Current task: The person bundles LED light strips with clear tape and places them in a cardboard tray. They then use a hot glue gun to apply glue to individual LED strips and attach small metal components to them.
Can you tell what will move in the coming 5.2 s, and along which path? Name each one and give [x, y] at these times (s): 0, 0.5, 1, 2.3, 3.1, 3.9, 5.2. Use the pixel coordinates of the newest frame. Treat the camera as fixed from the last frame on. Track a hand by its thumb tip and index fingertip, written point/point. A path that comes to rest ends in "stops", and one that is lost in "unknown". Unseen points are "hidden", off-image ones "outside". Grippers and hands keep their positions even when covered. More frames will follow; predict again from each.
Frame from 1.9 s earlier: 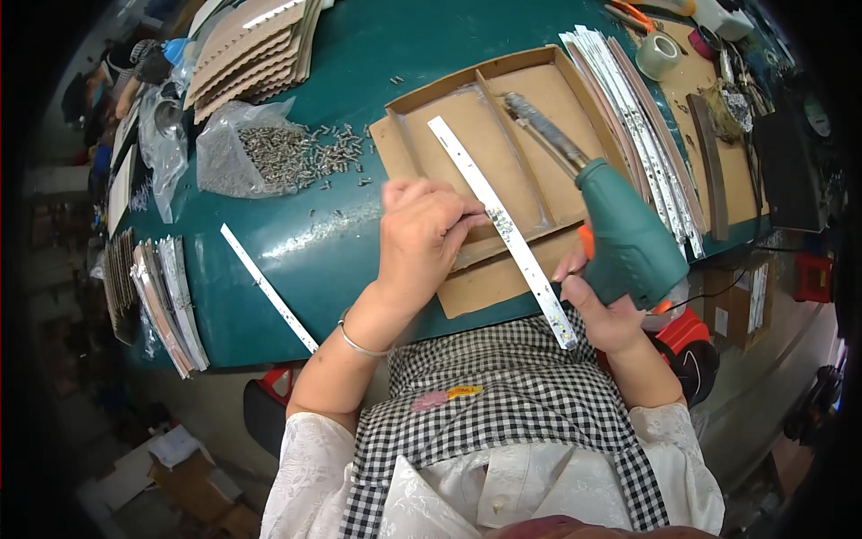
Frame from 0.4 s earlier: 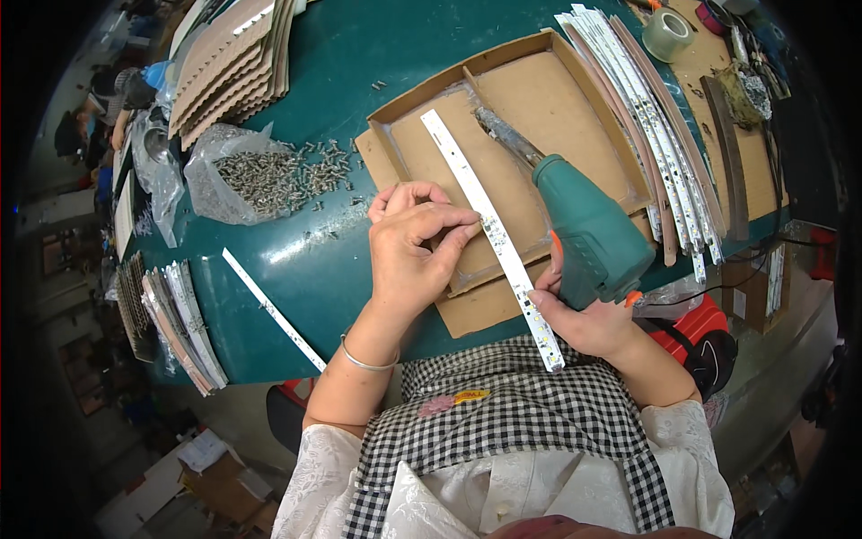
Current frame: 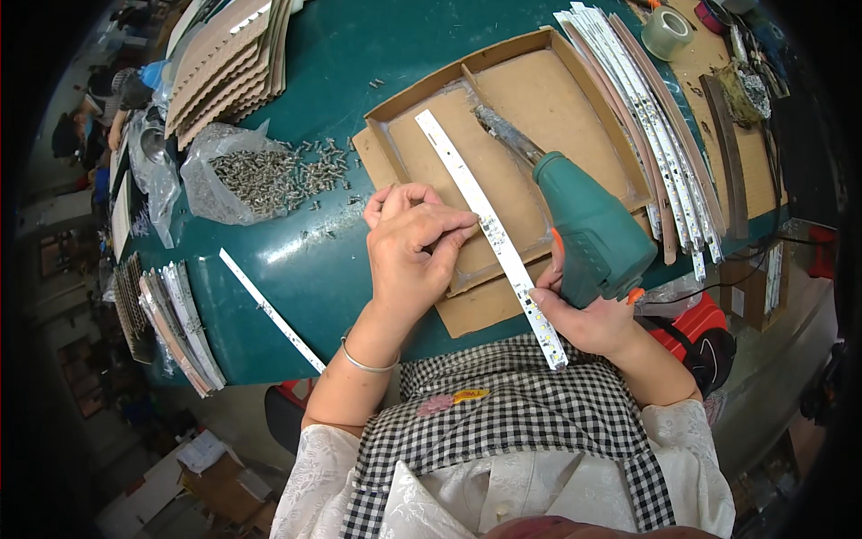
green soldering gun: [576, 208] [580, 209] [568, 211] [551, 212] [556, 206] [554, 204] [646, 270]
right hand: [532, 293]/[539, 291] [538, 297]/[543, 236] [536, 295]/[541, 253] [532, 290]/[536, 230] [530, 280]/[538, 261] [531, 280]/[533, 251] [624, 357]/[636, 286]

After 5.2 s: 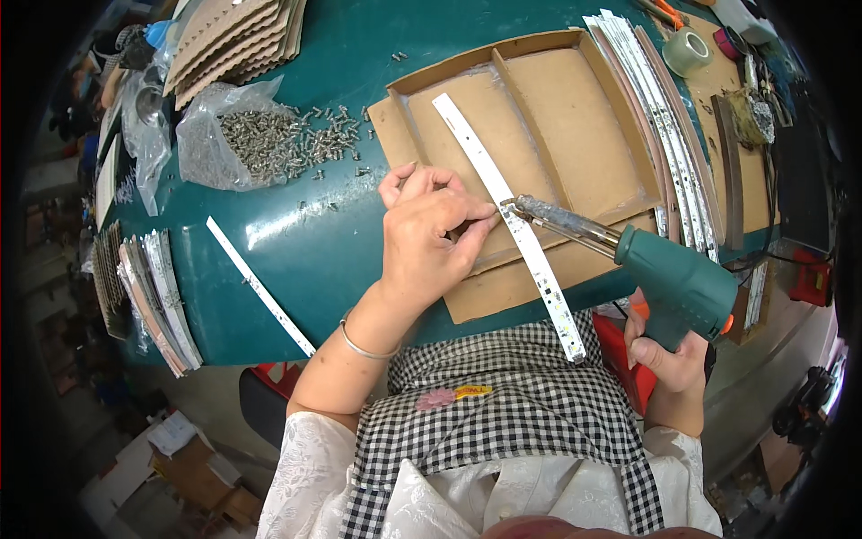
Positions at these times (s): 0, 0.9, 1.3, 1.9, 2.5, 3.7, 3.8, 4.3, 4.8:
green soldering gun: [655, 267] [654, 256] [655, 259] [708, 247] [807, 272] [752, 160] [766, 168] [724, 208] [653, 197]
white LED strip: [517, 222] [518, 224] [520, 225] [522, 226] [516, 222] [224, 321] [224, 324] [247, 309] [244, 310]
white LED strip: hidden hidden hidden hidden hidden hidden hidden [595, 106] [534, 161]
left hand: [486, 219]/[488, 211] [487, 219]/[487, 212] [487, 219]/[487, 211] [487, 219]/[487, 213] [477, 217]/[477, 213] [286, 358]/[288, 343] [269, 348]/[273, 335] [279, 339]/[278, 326] [356, 206]/[355, 191]
right hand: [631, 349]/[643, 282] [631, 336]/[643, 274] [632, 338]/[645, 281] [670, 336]/[681, 251] [752, 341]/[772, 259] [727, 192]/[735, 192] [735, 194]/[745, 190] [679, 245]/[705, 213] [615, 244]/[643, 212]

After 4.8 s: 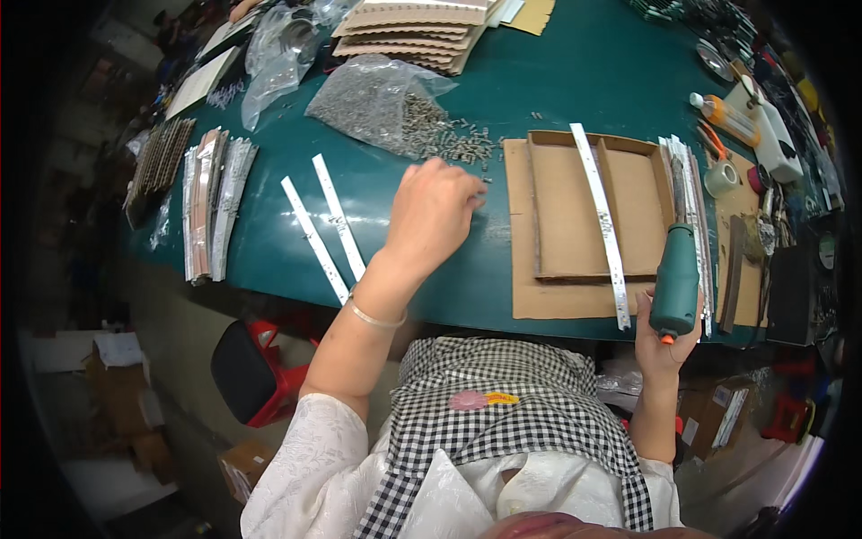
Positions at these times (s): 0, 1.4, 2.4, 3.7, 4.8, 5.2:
green soldering gun: [677, 267] [689, 261] [662, 235] [685, 252] [658, 273] [661, 272]
white LED strip: [605, 222] [608, 256] [619, 257] [607, 257] [597, 261] [598, 262]
left hand: [471, 202]/[477, 190] [490, 179]/[490, 172] [602, 279]/[619, 261] [583, 250]/[584, 243] [583, 241]/[587, 233] [582, 242]/[589, 236]
right hand: [643, 298]/[669, 275] [640, 308]/[665, 276] [623, 284]/[640, 260] [637, 293]/[659, 262] [606, 310]/[628, 283] [609, 310]/[637, 275]

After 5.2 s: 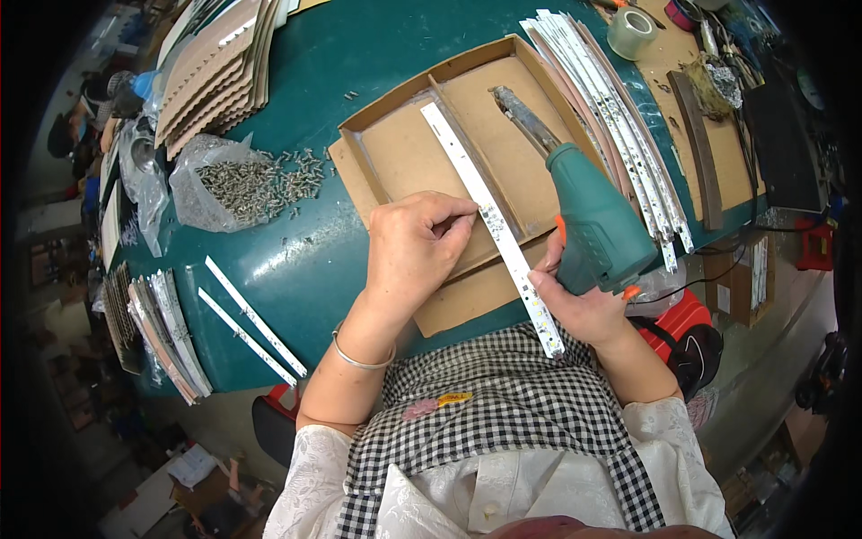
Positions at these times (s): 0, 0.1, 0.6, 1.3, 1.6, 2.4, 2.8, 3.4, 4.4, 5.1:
green soldering gun: [587, 199] [601, 200] [634, 248] [640, 240] [643, 241] [681, 234] [791, 252] [732, 192] [740, 188] [749, 196]
white LED strip: [497, 226] [496, 226] [503, 228] [502, 229] [502, 229] [502, 225] [498, 226] [498, 229] [236, 327] [250, 327]
left hand: [464, 214]/[469, 202] [463, 213]/[466, 204] [470, 215]/[470, 206] [468, 214]/[469, 207] [469, 215]/[469, 206] [469, 215]/[472, 205] [465, 213]/[468, 205] [476, 273]/[483, 249] [263, 344]/[255, 327] [264, 353]/[253, 341]
right hand: [538, 273]/[552, 222] [552, 276]/[570, 219] [616, 333]/[623, 269] [621, 321]/[628, 259] [621, 328]/[626, 267] [633, 314]/[654, 227] [710, 298]/[749, 228] [697, 222]/[713, 217] [704, 208]/[715, 203] [695, 211]/[726, 187]

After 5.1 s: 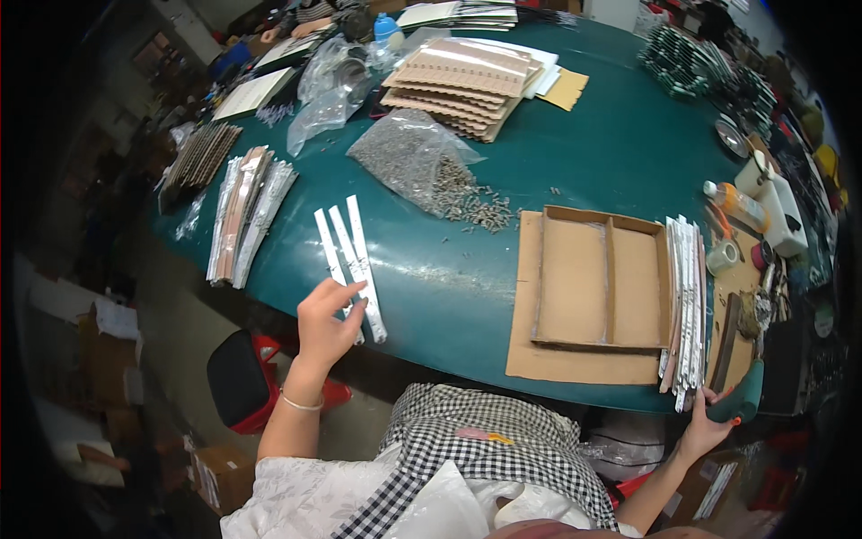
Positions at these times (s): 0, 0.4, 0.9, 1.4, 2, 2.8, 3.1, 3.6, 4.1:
green soldering gun: [743, 393] [766, 421] [672, 409] [684, 383] [658, 340] [655, 316] [634, 317] stops
white LED strip: hidden [717, 319] [601, 322] [593, 319] [590, 314] [582, 317] stops
left hand: [358, 298]/[362, 282] [480, 334]/[485, 307] [530, 340]/[531, 326] [563, 354]/[566, 310] [587, 375]/[599, 322] [562, 307]/[570, 300] stops
right hand: [702, 393]/[730, 385] [717, 396]/[752, 396] [599, 411]/[635, 396] [612, 399]/[643, 372] [579, 380]/[616, 331] [599, 351]/[621, 324] [590, 356]/[610, 330] stops

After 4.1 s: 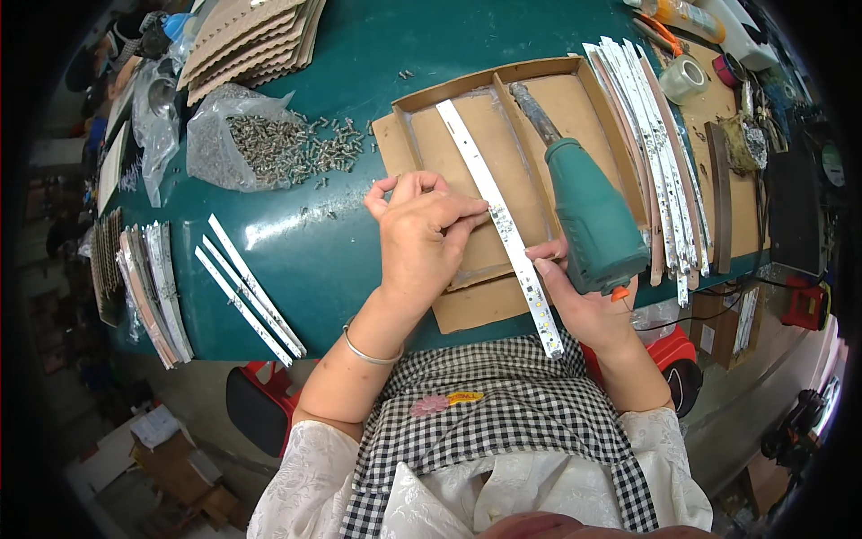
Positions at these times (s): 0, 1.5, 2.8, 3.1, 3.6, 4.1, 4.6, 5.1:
green soldering gun: [585, 199] [574, 198] [596, 199] [656, 248] [635, 261] [642, 255] [672, 251] [729, 266]
right hand: [536, 268]/[556, 224] [531, 269]/[551, 219] [549, 268]/[562, 219] [618, 327]/[636, 257] [610, 340]/[623, 285] [614, 330]/[630, 274] [638, 334]/[650, 262] [683, 345]/[702, 262]

